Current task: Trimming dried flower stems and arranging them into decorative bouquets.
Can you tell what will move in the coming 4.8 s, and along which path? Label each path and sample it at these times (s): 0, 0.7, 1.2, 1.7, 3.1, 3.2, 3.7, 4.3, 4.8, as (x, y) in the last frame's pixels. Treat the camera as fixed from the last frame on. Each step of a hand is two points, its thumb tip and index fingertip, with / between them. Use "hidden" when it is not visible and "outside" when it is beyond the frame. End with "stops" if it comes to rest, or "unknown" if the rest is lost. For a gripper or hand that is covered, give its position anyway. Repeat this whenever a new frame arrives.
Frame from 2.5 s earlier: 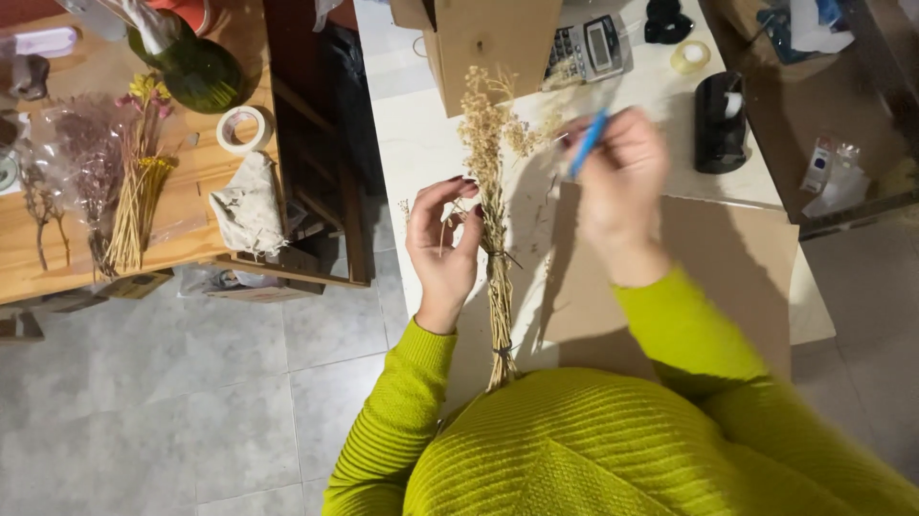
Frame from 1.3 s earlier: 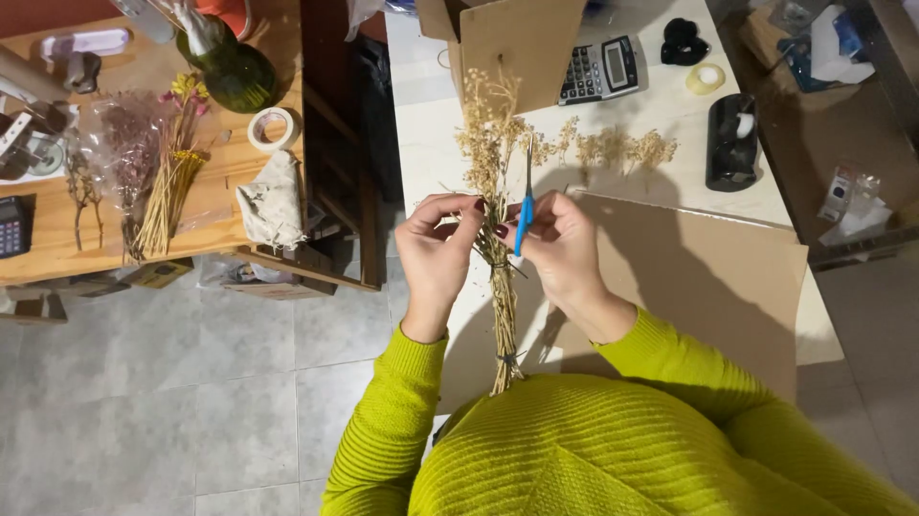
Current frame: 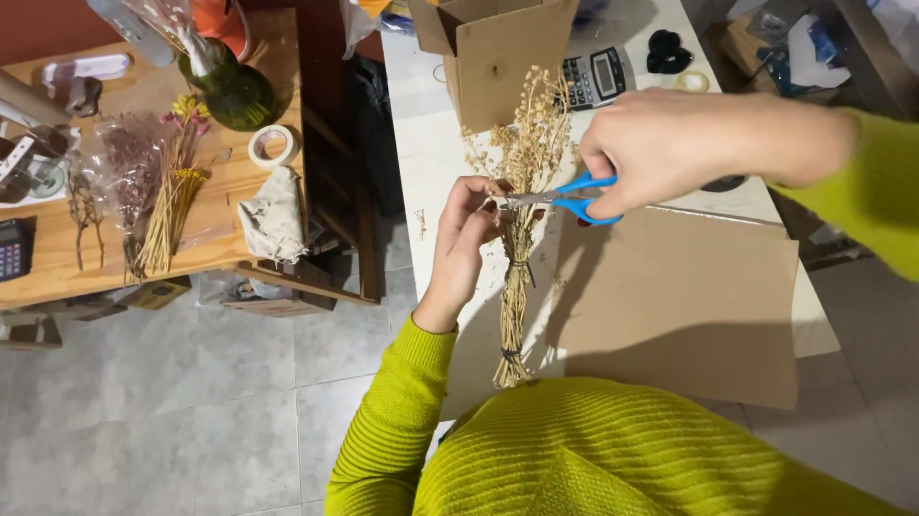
blue-handled scissors: (563, 196) (552, 181) (557, 174) (583, 180) (626, 146) (647, 142) (539, 225) (556, 170) (541, 183)
tied bundle of cream dried flowers: (518, 251) (523, 245) (525, 243) (550, 244) (497, 247) (497, 241) (506, 252) (531, 230) (524, 247)
cream dried flower sprig: hidden hidden hidden (569, 112) (640, 142) (642, 144) (657, 158) stops
left hand: (488, 213)/(496, 192) (509, 197)/(506, 181) (507, 190)/(504, 183) (495, 188)/(503, 185) (494, 227)/(467, 204) (495, 227)/(469, 204) (487, 227)/(465, 214) (504, 196)/(502, 180) (482, 210)/(490, 207)
right hand: (600, 221)/(631, 182) (585, 194)/(616, 145) (594, 186)/(625, 142) (626, 200)/(620, 177) (628, 161)/(641, 159) (647, 160)/(663, 158) (522, 245)/(532, 228) (551, 209)/(526, 188) (539, 208)/(515, 200)

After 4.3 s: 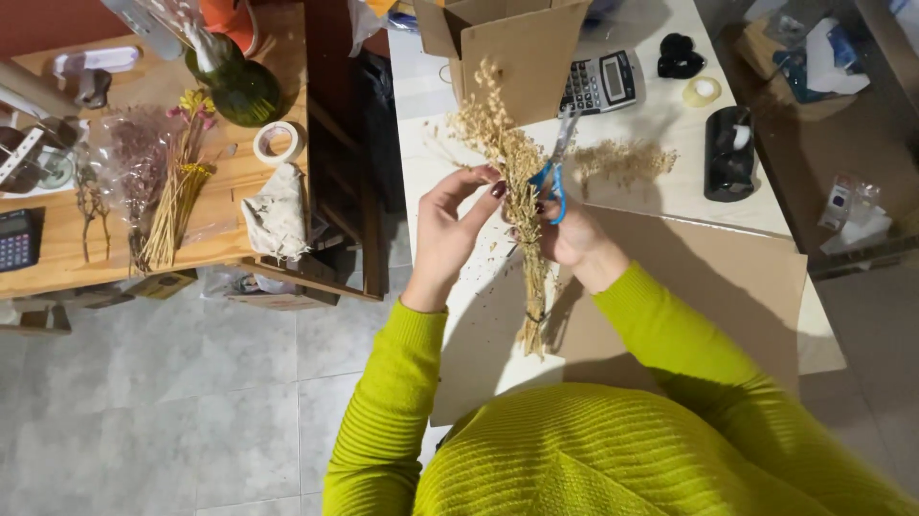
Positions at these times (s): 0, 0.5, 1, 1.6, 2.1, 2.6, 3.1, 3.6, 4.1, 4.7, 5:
blue-handled scissors: (553, 169) (540, 183) (518, 271) (482, 251) (477, 259) (542, 250) (532, 246) (636, 209) (580, 217) (525, 188) (525, 178)
tied bundle of cream dried flowers: (527, 229) (521, 246) (526, 244) (501, 246) (491, 256) (491, 256) (491, 256) (491, 256) (491, 256) (483, 250) (489, 246)
tiny dried flower snippet: (422, 211) (422, 211) (422, 211) (422, 211) (422, 211) (422, 211) (424, 215) (566, 138) hidden hidden hidden
left hand: (499, 195)/(497, 179) (479, 209)/(486, 206) (467, 218)/(471, 215) (450, 226)/(450, 225) (444, 234)/(447, 229) (453, 275)/(447, 276) (422, 230)/(415, 233) (564, 163)/(562, 164) (433, 183)/(432, 182) (466, 192)/(452, 199) (468, 203)/(466, 199)
right hand: (547, 208)/(523, 188) (537, 208)/(514, 199) (520, 288)/(525, 317) (482, 265)/(493, 285) (476, 267)/(490, 288) (540, 270)/(540, 278) (533, 263)/(532, 260) (623, 220)/(619, 221) (577, 228)/(574, 225) (534, 207)/(541, 206) (525, 204)/(524, 200)

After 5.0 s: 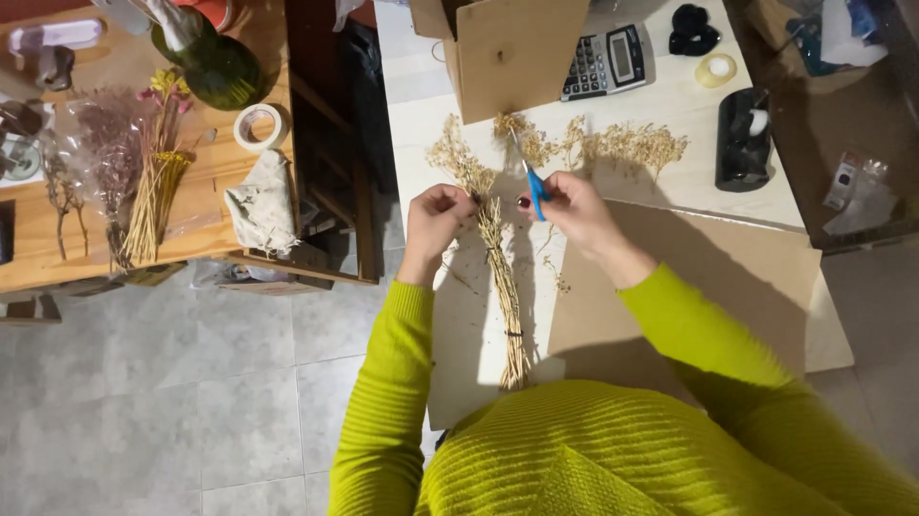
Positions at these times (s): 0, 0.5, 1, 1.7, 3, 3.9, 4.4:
blue-handled scissors: (531, 178) (530, 178) (536, 183) (547, 211) (556, 196) (673, 40) (694, 131)
tied bundle of cream dried flowers: (494, 255) (509, 257) (511, 260) (515, 262) (520, 256) (502, 265) (503, 270)
cream dried flower sprig: hidden hidden hidden hidden (575, 151) (638, 40) (683, 151)
left hand: (470, 205)/(468, 200) (477, 215)/(468, 205) (472, 215)/(469, 202) (501, 227)/(484, 197) (507, 217)/(505, 200) (485, 214)/(478, 206) (481, 225)/(475, 213)
right hand: (532, 205)/(530, 200) (522, 208)/(533, 191) (532, 215)/(547, 195) (577, 238)/(593, 208) (563, 238)/(561, 224) (644, 66)/(654, 58) (688, 155)/(708, 157)

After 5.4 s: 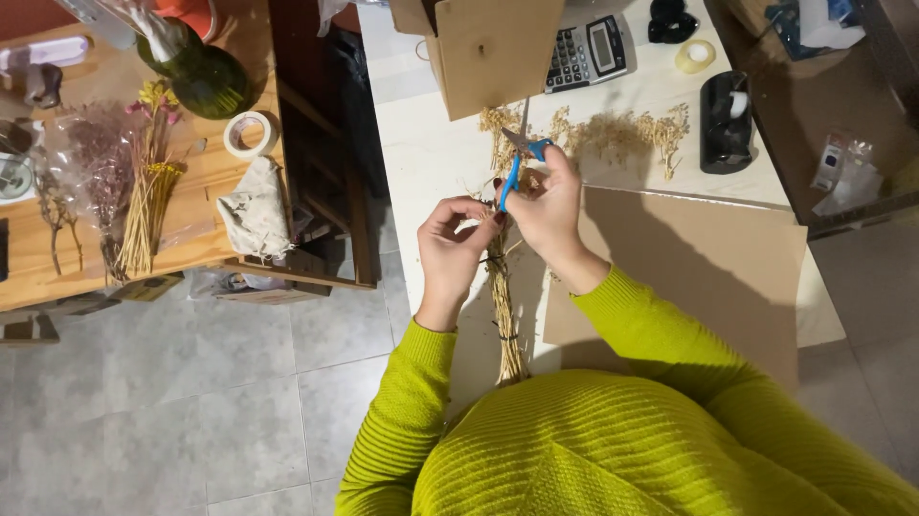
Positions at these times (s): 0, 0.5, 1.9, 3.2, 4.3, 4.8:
blue-handled scissors: (520, 155) (512, 163) (518, 173) (539, 172) (524, 184) (531, 180)
left hand: (492, 220)/(483, 212) (463, 186)/(463, 187) (474, 185)/(476, 179) (482, 202)/(468, 183) (491, 226)/(484, 215) (478, 228)/(473, 217)
right hand: (502, 186)/(520, 148) (499, 195)/(518, 143) (539, 198)/(570, 171) (518, 199)/(535, 185) (514, 206)/(522, 190) (516, 201)/(530, 187)

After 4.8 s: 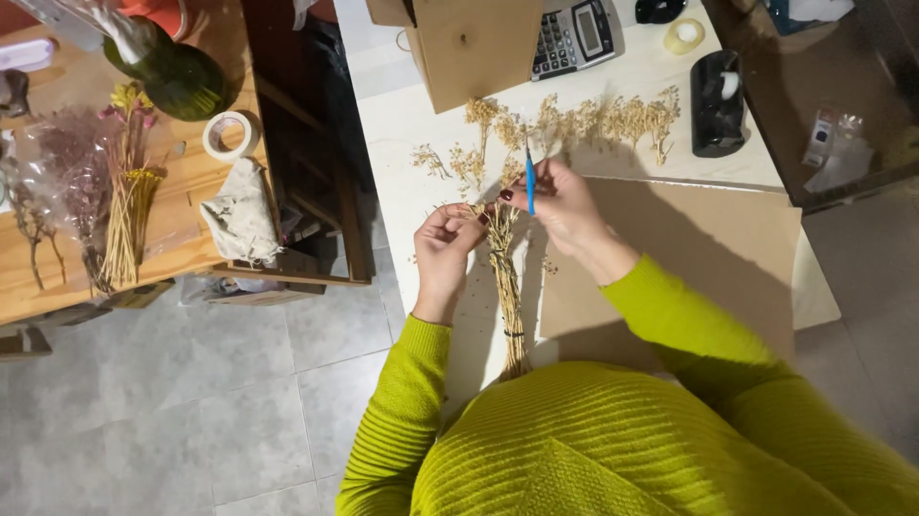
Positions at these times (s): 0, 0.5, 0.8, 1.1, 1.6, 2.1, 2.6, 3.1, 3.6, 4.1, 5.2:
blue-handled scissors: (530, 172) (550, 223) (544, 206) (525, 196) (534, 173) (541, 172) (537, 181) (550, 240) (551, 218) (555, 210) (525, 188)
left hand: (478, 222)/(472, 212) (492, 226)/(484, 213) (492, 227)/(486, 218) (495, 217)/(490, 211) (484, 215)/(478, 208) (500, 222)/(490, 206) (490, 225)/(485, 212) (490, 227)/(479, 223) (499, 230)/(488, 213) (496, 227)/(488, 214) (498, 220)/(493, 206)
right hand: (515, 194)/(529, 179) (577, 241)/(599, 223) (567, 229)/(597, 205) (538, 212)/(569, 188) (547, 195)/(570, 190) (528, 203)/(527, 184) (524, 206)/(539, 190) (562, 264)/(593, 260) (572, 239)/(603, 221) (577, 228)/(617, 202) (538, 213)/(566, 200)

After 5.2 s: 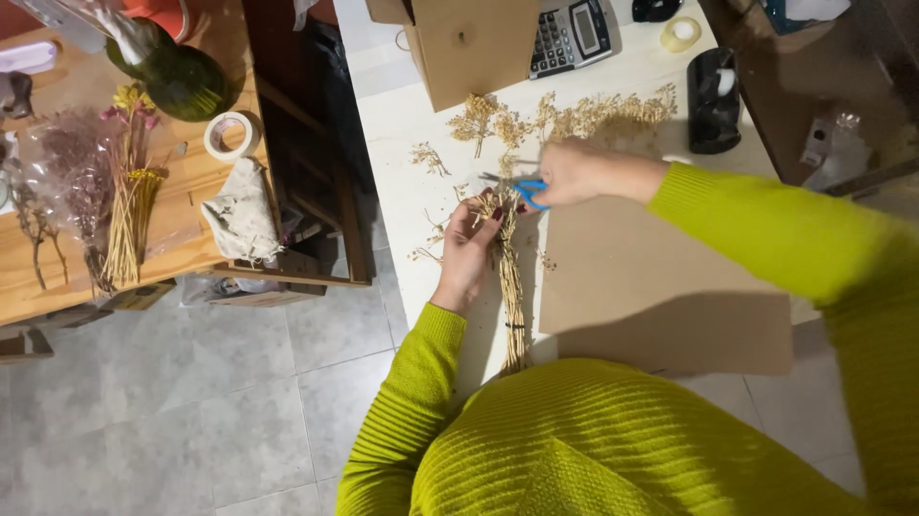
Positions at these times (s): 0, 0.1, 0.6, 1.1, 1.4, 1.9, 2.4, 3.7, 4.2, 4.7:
blue-handled scissors: (520, 186) (520, 170) (512, 145) (487, 140) (536, 106) (660, 221) (642, 232) hidden hidden hidden
tied bundle of cream dried flowers: (510, 281) (509, 282) (511, 280) (501, 284) (494, 279) (453, 233) (437, 223) (517, 244) (359, 190) (247, 198)
left hand: (494, 220)/(488, 206) (494, 219)/(489, 208) (498, 217)/(497, 194) (494, 234)/(475, 200) (479, 241)/(467, 210) (431, 181)/(420, 156) (413, 171)/(398, 150) (383, 237)/(387, 225) (148, 389)/(201, 397) (120, 388)/(163, 383)
right hand: (534, 211)/(561, 197) (530, 192)/(562, 181) (498, 165)/(498, 159) (506, 147)/(505, 123) (536, 142)/(546, 120) (653, 248)/(686, 247) (650, 233)/(664, 227) (507, 214)/(499, 213) (348, 175)/(351, 180) (231, 178)/(236, 177)

